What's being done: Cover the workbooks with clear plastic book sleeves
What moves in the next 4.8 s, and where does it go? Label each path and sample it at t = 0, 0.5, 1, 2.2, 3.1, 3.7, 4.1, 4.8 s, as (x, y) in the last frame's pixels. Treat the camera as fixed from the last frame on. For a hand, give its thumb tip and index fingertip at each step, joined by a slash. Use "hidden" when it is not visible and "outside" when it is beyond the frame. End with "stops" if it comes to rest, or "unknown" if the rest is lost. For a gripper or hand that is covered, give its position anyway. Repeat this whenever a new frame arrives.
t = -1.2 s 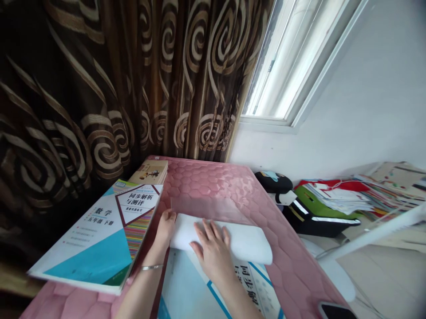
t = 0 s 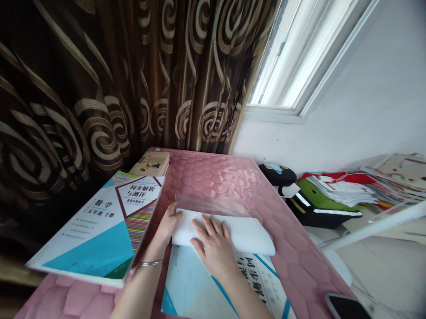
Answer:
clear plastic book sleeve: (213, 206) (212, 205) (209, 199) (219, 193) (222, 193) (220, 192) stops
right hand: (193, 238)/(192, 221) (208, 228)/(204, 222) (248, 215)/(249, 210) (262, 212)/(259, 208) (265, 212)/(263, 214) (260, 215)/(261, 215) (260, 213)/(260, 217) (240, 220)/(238, 212)

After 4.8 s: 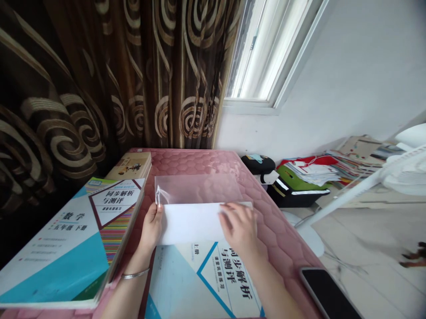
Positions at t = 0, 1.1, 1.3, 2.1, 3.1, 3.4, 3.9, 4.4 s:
clear plastic book sleeve: (198, 190) (198, 188) (199, 188) (199, 187) (204, 190) (201, 195) (198, 217) (200, 194)
left hand: (164, 204)/(165, 209) (163, 204)/(164, 207) (163, 204)/(164, 208) (163, 205)/(164, 207) (162, 206)/(159, 213) (163, 208)/(159, 218) (162, 216)/(160, 222) (163, 209)/(160, 215)
right hand: (220, 214)/(219, 206) (240, 204)/(243, 212) (241, 206)/(242, 213) (245, 202)/(243, 208) (245, 201)/(247, 207) (240, 206)/(242, 210) (235, 213)/(238, 214) (240, 207)/(240, 214)

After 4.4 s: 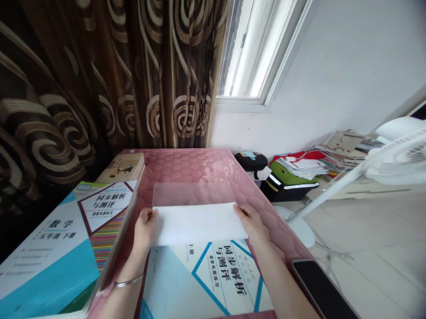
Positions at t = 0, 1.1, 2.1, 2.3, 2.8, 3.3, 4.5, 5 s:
blue and white Chinese language workbook: (202, 260) (199, 254) (201, 254) (202, 254) (201, 253) stops
clear plastic book sleeve: (194, 194) (193, 186) stops
right hand: (233, 205)/(233, 212) (241, 202)/(242, 205) (239, 204)/(238, 211) (240, 204)/(238, 210) (240, 204)/(237, 210) (240, 204)/(238, 210) (237, 204)/(237, 212) (238, 205)/(238, 213)

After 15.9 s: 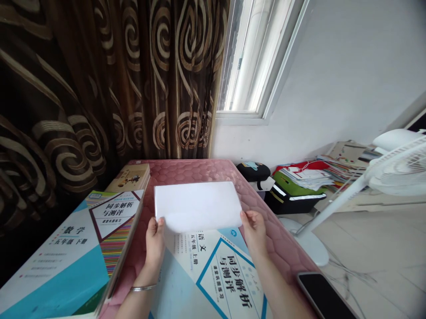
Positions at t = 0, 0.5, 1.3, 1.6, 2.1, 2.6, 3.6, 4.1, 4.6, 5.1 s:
blue and white Chinese language workbook: (204, 250) (204, 251) (204, 251) (204, 255) (203, 256) (203, 253) (204, 247) (207, 253) (210, 261) (205, 257)
clear plastic book sleeve: (194, 187) (193, 187) (192, 192) (193, 203) (192, 205) (193, 199) (192, 194) (194, 197) (194, 202) (190, 199)
left hand: (166, 217)/(162, 227) (165, 217)/(163, 226) (165, 218)/(161, 230) (163, 222)/(163, 230) (163, 221)/(163, 229) (162, 220)/(163, 228) (167, 222)/(166, 211) (166, 222)/(166, 214) (166, 229)/(163, 220) (179, 229)/(178, 216)
right hand: (243, 212)/(244, 215) (239, 212)/(240, 218) (235, 212)/(237, 223) (232, 217)/(234, 225) (232, 216)/(232, 224) (232, 214)/(233, 221) (236, 223)/(238, 218) (247, 263)/(251, 274) (236, 251)/(234, 236) (202, 235)/(201, 222)

